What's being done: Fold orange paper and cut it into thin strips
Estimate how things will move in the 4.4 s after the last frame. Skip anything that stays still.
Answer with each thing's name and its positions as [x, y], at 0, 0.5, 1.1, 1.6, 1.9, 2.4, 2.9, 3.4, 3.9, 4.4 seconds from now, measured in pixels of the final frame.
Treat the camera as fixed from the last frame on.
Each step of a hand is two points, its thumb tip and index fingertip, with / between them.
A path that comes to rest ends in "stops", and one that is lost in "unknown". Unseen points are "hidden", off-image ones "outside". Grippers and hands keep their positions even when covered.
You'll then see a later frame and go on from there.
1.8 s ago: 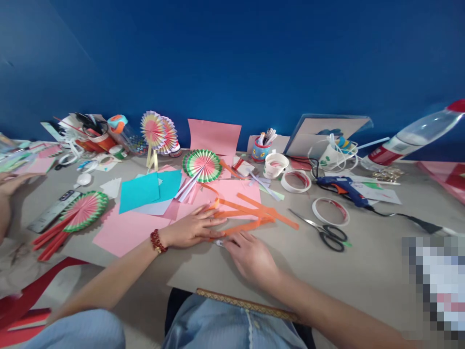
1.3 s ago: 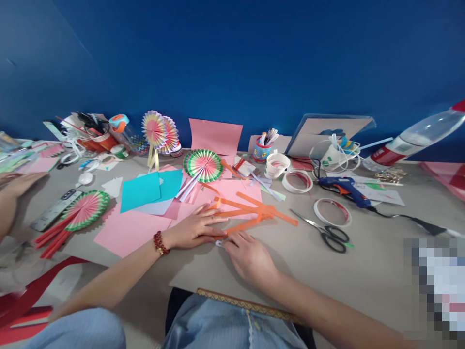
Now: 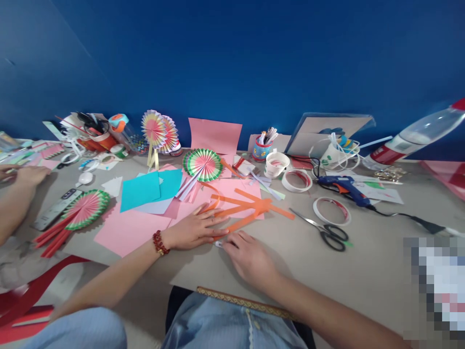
folded orange paper strip: [242, 223] [243, 223] [237, 225] [237, 224] [232, 225] [243, 218] [249, 219] [243, 201] [256, 205] [247, 228]
small white craft knife: [219, 244] [220, 246] [267, 228] [265, 214] [267, 215] [271, 222] [274, 220] [255, 245] [259, 253] [287, 227]
left hand: [213, 239]/[230, 233] [213, 238]/[230, 233] [214, 242]/[224, 227] [227, 237]/[220, 230] [219, 207]/[220, 210] [228, 214]/[227, 216] [237, 225]/[233, 225] [242, 209]/[245, 210] [245, 215]/[242, 223] [234, 229]/[234, 231]
right hand: [233, 250]/[224, 250] [233, 251]/[225, 249] [271, 233]/[260, 228] [266, 216]/[260, 213] [267, 218]/[261, 215] [272, 223]/[263, 221] [272, 220]/[269, 223] [260, 242]/[258, 244] [250, 251]/[251, 250] [283, 226]/[281, 226]

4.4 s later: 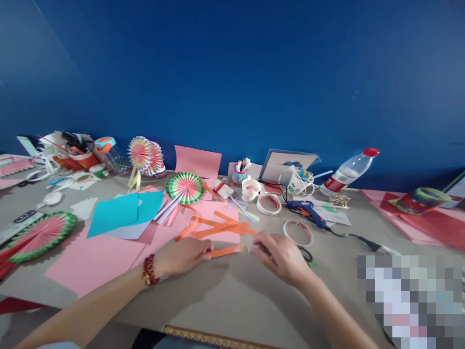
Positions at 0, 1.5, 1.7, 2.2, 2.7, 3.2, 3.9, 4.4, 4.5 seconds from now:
folded orange paper strip: [222, 252] [229, 251] [230, 251] [237, 253] [238, 254] hidden hidden [239, 253] [240, 253]
small white craft knife: [257, 248] [255, 254] [254, 254] [250, 256] [248, 258] stops
left hand: [210, 253]/[210, 255] [216, 251]/[221, 254] [217, 251]/[226, 247] [229, 297]/[240, 251] [230, 297]/[240, 251] unknown
right hand: [253, 248]/[253, 248] [261, 255]/[251, 252] [259, 254]/[250, 253] [257, 258]/[250, 256] [256, 260]/[250, 256] [258, 263]/[251, 258] [258, 263]/[252, 259] [256, 266]/[249, 261] [255, 267]/[249, 260]

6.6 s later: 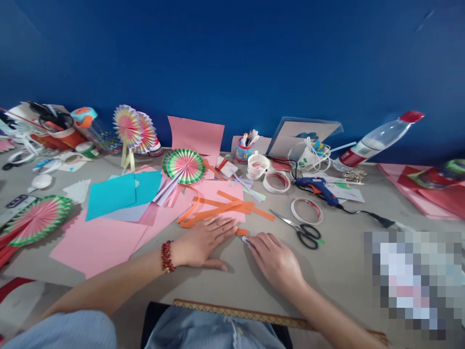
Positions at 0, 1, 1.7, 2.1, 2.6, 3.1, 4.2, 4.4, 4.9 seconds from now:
small white craft knife: [246, 240] [252, 242] [253, 241] [253, 241] [253, 244] [256, 244] [253, 242] [255, 244] [248, 242]
right hand: [253, 244]/[249, 241] [267, 248]/[267, 251] [262, 245]/[268, 252] [263, 245]/[271, 253] [266, 249]/[266, 253] [264, 248]/[271, 256] [271, 253]/[255, 241] [276, 256]/[259, 244] [268, 253]/[251, 242]

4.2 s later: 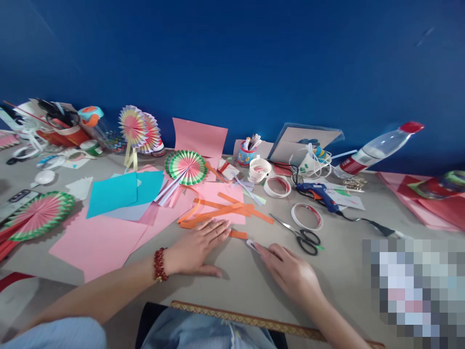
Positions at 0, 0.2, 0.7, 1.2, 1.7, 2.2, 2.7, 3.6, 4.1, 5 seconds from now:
folded orange paper strip: [236, 234] [236, 234] [236, 233] [226, 232] [237, 238] [237, 237] [244, 239] [245, 239] [243, 239] [240, 239]
small white craft knife: [252, 245] [254, 247] [248, 245] [251, 245] [262, 252] [256, 249] [256, 249] [254, 252] [251, 252] [247, 249]
left hand: [223, 279]/[233, 231] [223, 279]/[232, 230] [223, 277]/[233, 231] [211, 235]/[217, 226] [221, 237]/[228, 235] [224, 239]/[228, 235] [228, 275]/[243, 235] [229, 279]/[242, 235] [228, 275]/[242, 234] [219, 276]/[235, 235]
right hand: [271, 257]/[254, 245] [275, 261]/[258, 248] [267, 258]/[251, 246] [271, 258]/[254, 246] [287, 266]/[266, 254] [279, 260]/[261, 251] [274, 257]/[259, 249] [275, 261]/[257, 251] [269, 261]/[254, 251] [265, 261]/[251, 252]

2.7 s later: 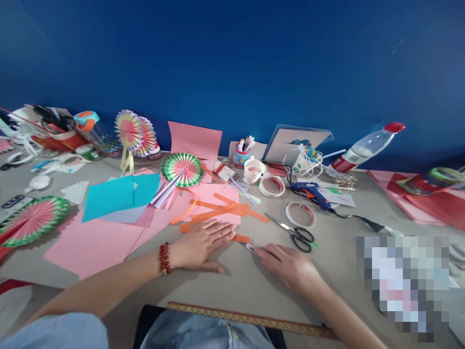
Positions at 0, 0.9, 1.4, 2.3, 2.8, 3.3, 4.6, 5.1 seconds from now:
folded orange paper strip: [239, 238] [240, 238] [238, 238] [235, 238] [234, 238] [228, 238] stops
small white craft knife: [251, 248] [250, 251] [246, 251] [243, 248] [238, 248] [236, 248] [226, 245] [227, 247]
left hand: [224, 275]/[238, 234] [224, 278]/[237, 234] [224, 275]/[237, 233] [215, 275]/[230, 234] [216, 275]/[230, 233] [211, 269]/[226, 228] [210, 273]/[224, 230] [201, 268]/[216, 228]
right hand: [269, 255]/[254, 248] [270, 259]/[252, 250] [264, 259]/[249, 250] [260, 259]/[246, 251] [254, 260]/[243, 251] [251, 258]/[239, 249] [240, 256]/[231, 248] [242, 258]/[230, 247]

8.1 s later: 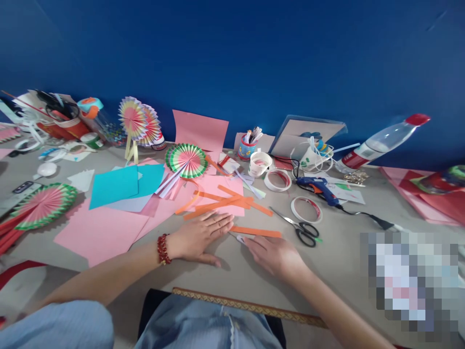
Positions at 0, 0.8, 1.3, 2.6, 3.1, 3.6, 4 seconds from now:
folded orange paper strip: [254, 232] [249, 231] [250, 232] [246, 232] [245, 234] [238, 228] [245, 229]
small white craft knife: [243, 239] [240, 239] [241, 242] [232, 238] stops
left hand: [220, 268]/[235, 224] [214, 263]/[228, 223] [215, 264]/[228, 224] [205, 259]/[221, 222] [205, 262]/[220, 222] [208, 234]/[223, 220] [212, 235]/[226, 232]
right hand: [257, 250]/[244, 241] [258, 250]/[244, 239] [257, 251]/[243, 242] [248, 250]/[235, 239] [246, 252]/[234, 241] [248, 238]/[233, 236] [248, 242]/[235, 239]

